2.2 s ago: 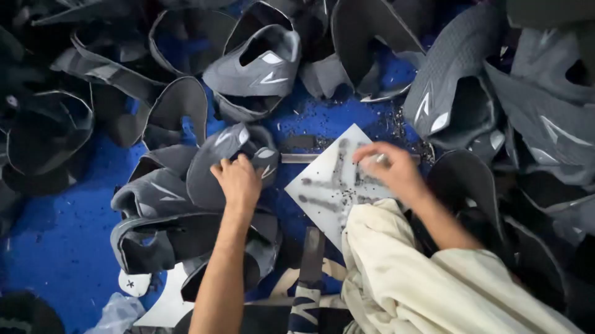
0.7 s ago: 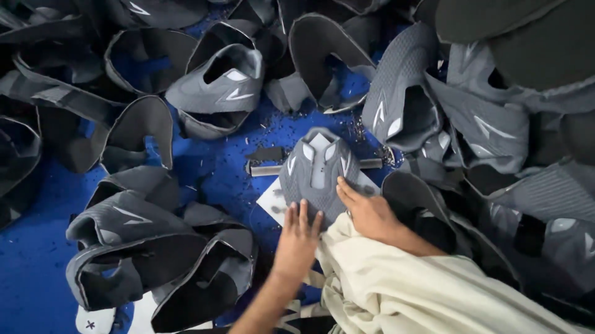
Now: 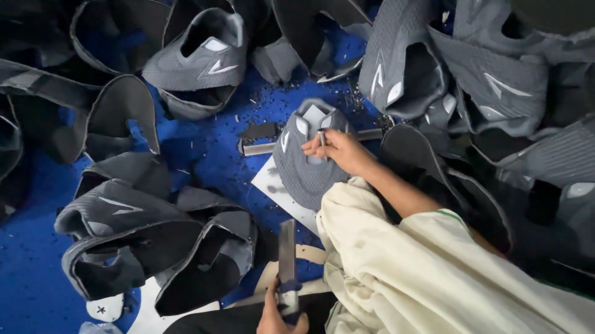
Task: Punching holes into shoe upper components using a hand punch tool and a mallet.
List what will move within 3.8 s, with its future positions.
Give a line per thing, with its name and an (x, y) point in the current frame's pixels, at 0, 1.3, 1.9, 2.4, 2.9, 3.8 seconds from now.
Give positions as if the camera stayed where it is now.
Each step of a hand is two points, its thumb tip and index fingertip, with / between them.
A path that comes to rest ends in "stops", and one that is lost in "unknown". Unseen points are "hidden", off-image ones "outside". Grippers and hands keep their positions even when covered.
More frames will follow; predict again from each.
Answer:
small metal hole punch: (323, 141) hidden hidden (324, 132) (328, 108) (333, 190)
flat metal bar mallet with wrapped handle: (287, 267) (309, 191) (308, 188) (270, 286) (191, 244) (304, 242)
left hand: (301, 315)/(271, 275) (324, 237)/(303, 223) (323, 231)/(302, 214) (317, 237)/(299, 225) (301, 261)/(281, 256) unknown
right hand: (318, 150)/(318, 150) (324, 150)/(319, 141) (323, 141)/(316, 137) (331, 133)/(323, 129) (323, 108)/(321, 111) (333, 194)/(328, 197)

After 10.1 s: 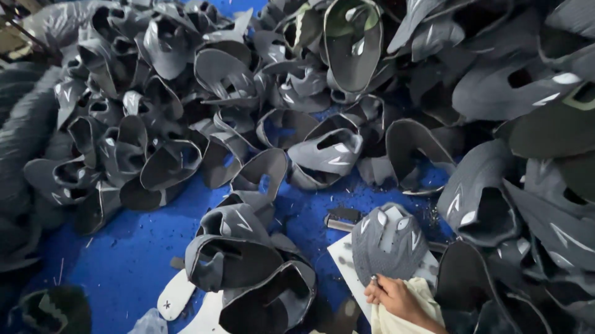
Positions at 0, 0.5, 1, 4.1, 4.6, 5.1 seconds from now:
small metal hole punch: (375, 281) (377, 285) (375, 282) (367, 287) (431, 234) (375, 232)
flat metal bar mallet with wrapped handle: (346, 320) (346, 320) (346, 320) (346, 320) outside outside
right hand: (373, 285)/(372, 290) (373, 289)/(373, 294) (371, 285)/(371, 291) (368, 293)/(367, 292) (423, 231)/(416, 227) (370, 231)/(367, 233)

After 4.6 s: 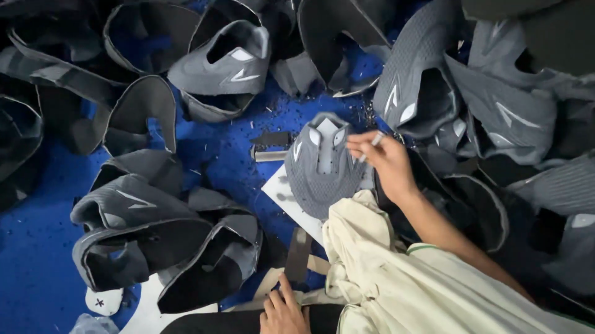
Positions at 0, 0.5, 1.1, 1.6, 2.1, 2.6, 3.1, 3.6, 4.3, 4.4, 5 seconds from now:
small metal hole punch: (370, 147) (309, 155) (305, 172) (314, 150) (320, 134) (318, 136) (326, 115) (320, 128) (377, 120) (367, 127) (361, 158)
flat metal bar mallet with wrapped handle: (296, 269) (290, 287) (248, 298) (242, 255) (273, 211) (288, 206) (286, 204) (278, 297) (306, 284) stops
left hand: (309, 314)/(281, 271) (297, 333)/(268, 290) (298, 257)/(279, 246) (295, 290)/(261, 277) (300, 253)/(277, 245) (309, 242)/(288, 235) (304, 243)/(286, 237) (252, 322)/(240, 315) (303, 254)/(276, 232) (306, 190)/(282, 180) (151, 237)/(90, 225)
right hand: (361, 145)/(353, 143) (303, 156)/(301, 159) (301, 174)/(291, 166) (307, 150)/(304, 152) (313, 136)/(309, 141) (312, 133)/(309, 136) (318, 117)/(315, 122) (313, 122)/(311, 125) (370, 129)/(361, 119) (366, 127)/(360, 117) (355, 163)/(342, 154)

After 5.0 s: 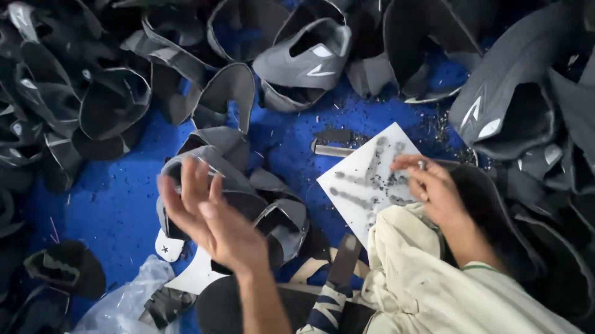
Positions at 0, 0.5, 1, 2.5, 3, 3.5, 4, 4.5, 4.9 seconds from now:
gray shoe upper with white logos: (277, 232) (315, 223) (386, 143) (388, 163) stops
small metal hole punch: (421, 167) hidden hidden hidden (397, 161) (389, 167) (409, 143) (391, 169) (400, 148)
flat metal bar mallet with wrapped handle: (335, 286) (335, 286) (335, 286) hidden (341, 271) (319, 234) (356, 209) (376, 201) (299, 271)
left hand: (224, 195)/(182, 175) (324, 237)/(330, 220) (352, 144)/(352, 133) (371, 231)/(382, 202) (343, 317)/(322, 270) (336, 314)/(308, 268) (362, 257)/(344, 246) (373, 244)/(354, 227) (362, 260)/(331, 249)
right hand: (414, 171)/(402, 160) (358, 245)/(340, 199) (410, 155)/(411, 125) (419, 203)/(404, 176) (390, 160)/(388, 159) (389, 167)/(382, 166) (403, 145)/(399, 149) (391, 165)/(384, 165) (395, 148)/(388, 149)

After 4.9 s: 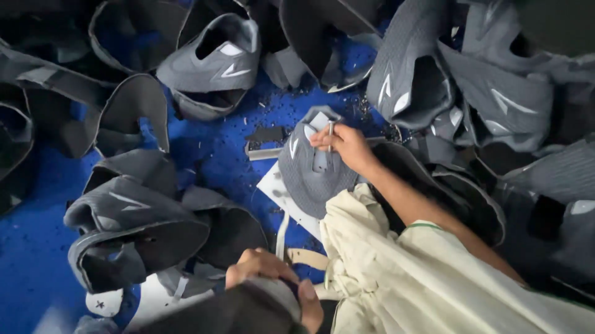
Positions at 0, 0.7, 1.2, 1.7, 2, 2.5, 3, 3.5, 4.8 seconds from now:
small metal hole punch: (330, 136) (327, 144) (326, 118) (329, 118) (306, 144) (312, 140) (313, 126) (319, 115) (360, 119)
flat metal bar mallet with wrapped handle: (232, 311) (311, 190) (228, 314) (271, 218) outside (255, 222) (272, 198) (284, 196) (289, 272)
left hand: (311, 264)/(278, 262) (322, 233)/(299, 222) (303, 271)/(265, 257) (299, 257)/(280, 252) (291, 316)/(273, 310) (298, 262)/(270, 248) (302, 244)/(282, 240) (307, 239)/(286, 237) (299, 292)/(273, 268)
right hand: (326, 137)/(319, 139) (326, 143)/(320, 143) (325, 116)/(321, 118) (327, 119)/(323, 120) (301, 150)/(299, 152) (308, 138)/(304, 140) (307, 132)/(304, 135) (314, 120)/(309, 125) (366, 108)/(354, 109)

